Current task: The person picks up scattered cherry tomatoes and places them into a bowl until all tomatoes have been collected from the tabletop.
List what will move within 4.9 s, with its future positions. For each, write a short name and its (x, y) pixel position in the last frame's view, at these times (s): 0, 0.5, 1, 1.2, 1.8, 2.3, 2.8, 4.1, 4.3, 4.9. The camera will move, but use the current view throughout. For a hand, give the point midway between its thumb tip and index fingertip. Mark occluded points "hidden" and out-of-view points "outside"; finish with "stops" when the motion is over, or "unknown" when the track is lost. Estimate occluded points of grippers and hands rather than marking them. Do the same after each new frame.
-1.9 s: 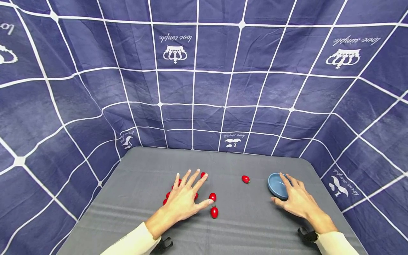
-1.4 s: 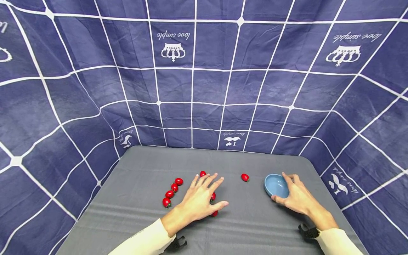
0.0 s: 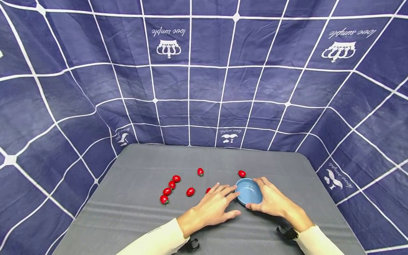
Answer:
small blue bowl: (249, 193) (239, 192) (231, 191) stops
red cherry tomato: (208, 191) (208, 191) (208, 191) (208, 191) (208, 191) (208, 191) (209, 193) (210, 189) (211, 187) (217, 183)
left hand: (238, 205) (228, 206) (219, 207) (218, 206) (212, 196) (210, 196) (209, 197) (210, 193) (211, 191) (218, 186)
right hand: (249, 195) (238, 195) (230, 194) stops

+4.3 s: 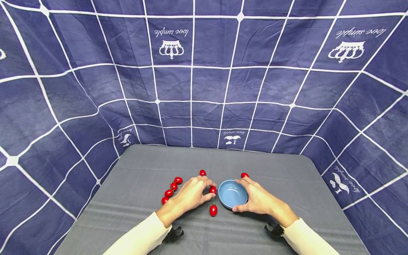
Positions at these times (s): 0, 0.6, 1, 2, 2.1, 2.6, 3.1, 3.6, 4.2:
red cherry tomato: (213, 190) (220, 186) (225, 187) (230, 198) (229, 201) (232, 197) (231, 199) stops
red cherry tomato: (214, 210) (214, 210) (214, 210) (214, 210) (214, 210) (214, 210) (214, 210) (213, 209) (212, 201)
left hand: (213, 193) (220, 189) (225, 189) (223, 194) (221, 197) (212, 210) (213, 215) (212, 215) (212, 206)

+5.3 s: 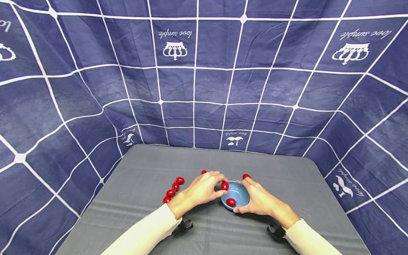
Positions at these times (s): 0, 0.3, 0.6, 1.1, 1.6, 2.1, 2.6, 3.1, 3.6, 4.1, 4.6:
red cherry tomato: (225, 186) (228, 186) (229, 186) (229, 197) stops
left hand: (225, 190) (229, 190) (229, 190) (229, 191) (222, 192) (212, 195) (205, 196) (198, 198) (194, 198) (194, 199) (196, 197)

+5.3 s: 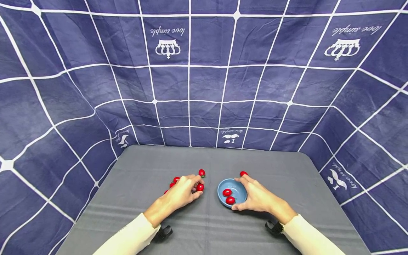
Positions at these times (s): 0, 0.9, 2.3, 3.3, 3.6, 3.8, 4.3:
red cherry tomato: (200, 188) (211, 184) (232, 185) (237, 196) stops
left hand: (199, 191) (211, 188) (234, 189) (230, 185) (223, 179) (216, 176) (204, 175)

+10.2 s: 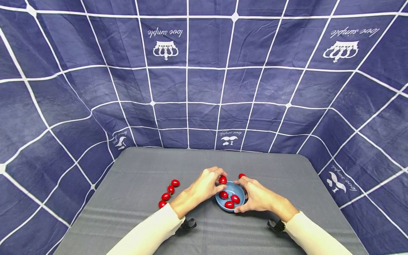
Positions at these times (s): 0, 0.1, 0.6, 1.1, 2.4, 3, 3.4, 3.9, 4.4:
red cherry tomato: (222, 180) (223, 180) (229, 182) (229, 182) (230, 191) stops
left hand: (225, 184) (226, 184) (230, 186) (231, 187) (224, 185) (215, 183) (208, 181) (194, 181) (183, 182)

